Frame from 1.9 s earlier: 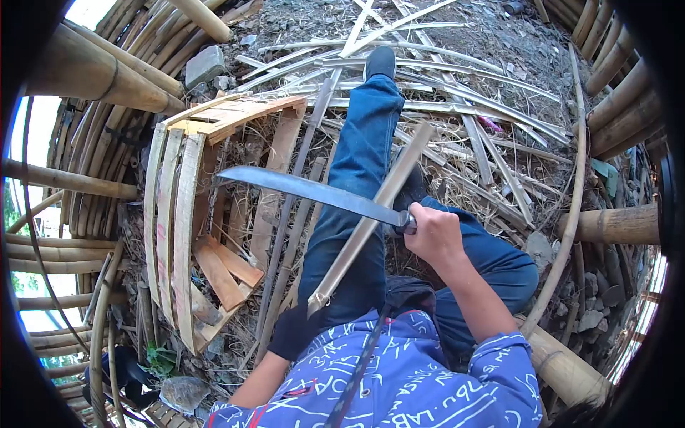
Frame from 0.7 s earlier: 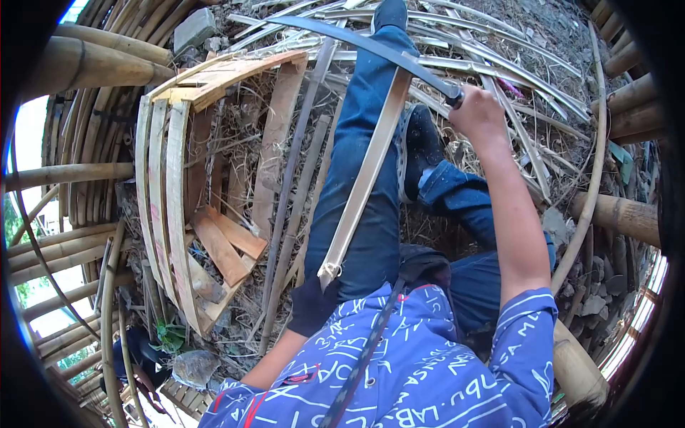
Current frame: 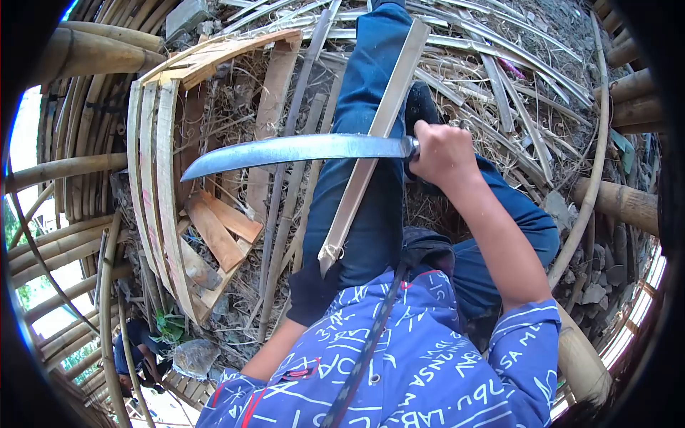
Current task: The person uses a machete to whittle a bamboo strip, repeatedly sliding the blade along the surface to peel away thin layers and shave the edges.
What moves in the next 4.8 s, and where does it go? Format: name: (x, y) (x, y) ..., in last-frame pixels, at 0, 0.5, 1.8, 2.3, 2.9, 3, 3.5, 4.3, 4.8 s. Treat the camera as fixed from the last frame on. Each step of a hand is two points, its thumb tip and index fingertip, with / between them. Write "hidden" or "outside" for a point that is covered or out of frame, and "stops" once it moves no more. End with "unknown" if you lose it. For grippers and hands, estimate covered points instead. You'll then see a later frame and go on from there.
machete: (321, 147) (349, 28) (307, 138) (300, 135) (322, 70) (325, 71) (485, 9) (438, 92) (309, 122)
bamboo strip with pointed notch: (365, 166) (359, 159) (341, 156) (342, 155) (343, 143) (343, 143) (348, 149) (350, 150) (360, 152)
left hand: (336, 262)/(322, 256) (334, 260)/(322, 255) (330, 249)/(320, 239) (331, 250)/(320, 238) (327, 251)/(319, 244) (327, 252)/(320, 245) (326, 257)/(315, 250) (325, 257)/(320, 263) (331, 259)/(333, 251)
right hand: (418, 146)/(425, 138) (434, 67)/(441, 61) (402, 129)/(408, 118) (397, 112)/(409, 104) (426, 67)/(430, 54) (428, 67)/(432, 51) (508, 29)/(513, 29) (431, 199)/(442, 208) (409, 164)/(417, 164)

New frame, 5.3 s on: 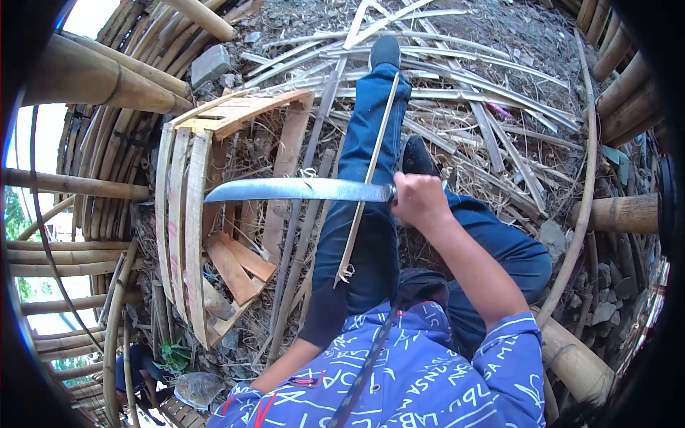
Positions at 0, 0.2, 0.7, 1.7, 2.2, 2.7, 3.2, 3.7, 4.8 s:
machete: (316, 189) (317, 187) (322, 162) (419, 108) (297, 219) (313, 208) (301, 194) (313, 215) (323, 133)
bamboo strip with pointed notch: (362, 201) (364, 200) (362, 196) (357, 196) (365, 184) (376, 190) (371, 184) (361, 190) (359, 196)
left hand: (343, 287)/(340, 288) (342, 285)/(341, 287) (339, 284)/(339, 284) (334, 281)/(334, 286) (346, 274)/(346, 274) (352, 275)/(354, 267) (347, 272)/(349, 263) (349, 261)/(348, 259) (351, 268)/(347, 266)
right hand: (398, 191)/(404, 187) (402, 182)/(405, 175) (404, 154)/(410, 145) (411, 197)/(428, 203) (386, 222)/(393, 220) (397, 201)/(401, 196) (397, 202)/(402, 200) (394, 204)/(398, 195) (413, 143)/(416, 141)

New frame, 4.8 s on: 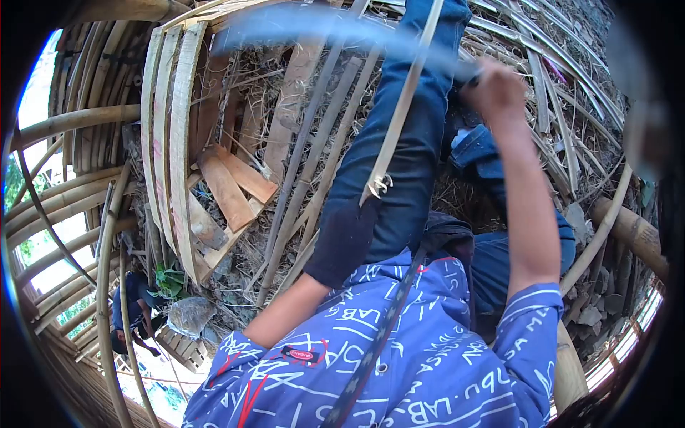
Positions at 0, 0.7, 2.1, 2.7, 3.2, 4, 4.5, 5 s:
machete: (359, 32) (437, 73) (330, 123) (351, 92) (379, 45) (471, 61) (523, 105) (356, 92)
bamboo strip with pointed notch: (399, 116) (400, 108) (410, 102) (406, 120) (401, 116) (386, 90) (418, 109) (407, 94)
left hand: (376, 206)/(370, 202) (372, 196)/(365, 210) (373, 206)/(370, 195) (379, 201)/(368, 202) (373, 206)/(369, 198) (369, 198)/(361, 210) (356, 200)/(348, 188) (361, 190)/(356, 185)
right hand: (474, 68)/(478, 68) (454, 159)/(460, 144) (438, 162)/(449, 157) (466, 122)/(473, 115) (493, 86)/(499, 84) (464, 176)/(471, 176) (481, 210)/(492, 224) (436, 172)/(445, 171)

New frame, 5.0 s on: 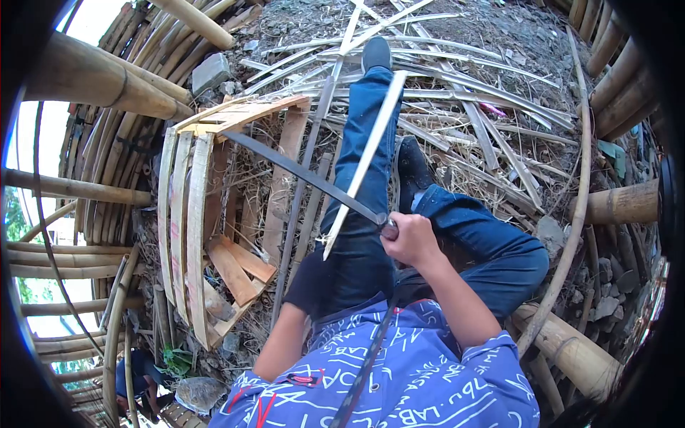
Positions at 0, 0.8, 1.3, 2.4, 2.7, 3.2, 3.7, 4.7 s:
machete: (319, 183) (308, 189) (299, 199) (405, 115) (422, 102) (321, 180) (356, 83) (378, 130)
bamboo strip with pointed notch: (359, 177) (363, 187) (352, 172) (351, 190) (353, 176) (351, 196) (351, 196) (348, 188)
left hand: (335, 254)/(333, 252) (335, 262)/(333, 258) (335, 257)/(338, 254) (338, 270)/(343, 260) (340, 259)/(343, 250) (335, 276)/(340, 265) (330, 283)/(337, 268) (335, 275)/(324, 273)
right hand: (387, 229)/(394, 226) (383, 214)/(386, 205) (380, 210)/(383, 201) (432, 138)/(440, 136) (444, 157)/(449, 158) (399, 177)/(403, 169) (419, 115)/(425, 112) (420, 166)/(425, 170)

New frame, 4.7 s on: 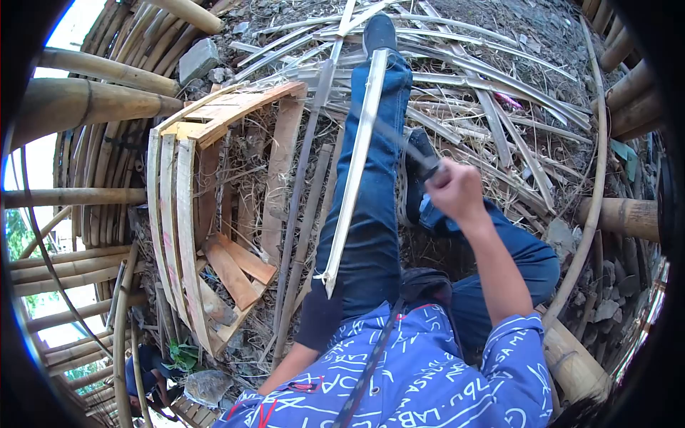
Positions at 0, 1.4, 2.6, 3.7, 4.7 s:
machete: (385, 128) (361, 121) (467, 68) (437, 68) (373, 93)
bamboo strip with pointed notch: (351, 190) (362, 201) (352, 196) (350, 198) (357, 207)
right hand: (434, 173)/(440, 177) (453, 161)/(462, 163) (490, 141)/(492, 142) (470, 96)/(477, 92) (455, 106)/(459, 103)

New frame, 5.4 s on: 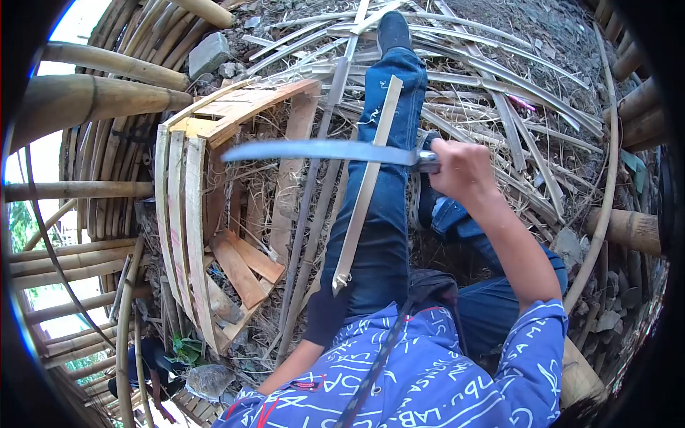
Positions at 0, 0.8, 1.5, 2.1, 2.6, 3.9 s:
machete: (340, 150) (401, 96) (521, 118) (481, 175) (562, 204) (461, 113)
bamboo strip with pointed notch: (364, 199) (375, 213) (367, 202) (391, 219) (362, 252) (395, 210)
left hand: (348, 284)/(340, 282) (356, 280)/(347, 275) (352, 286)/(347, 284) (346, 307)/(335, 298) (322, 348)/(304, 335) (336, 300)/(323, 289)
right hand: (436, 157)/(443, 155) (479, 114)/(480, 109) (536, 161)/(535, 157) (483, 282)/(491, 284) (490, 311)/(493, 313) (457, 248)/(466, 239)

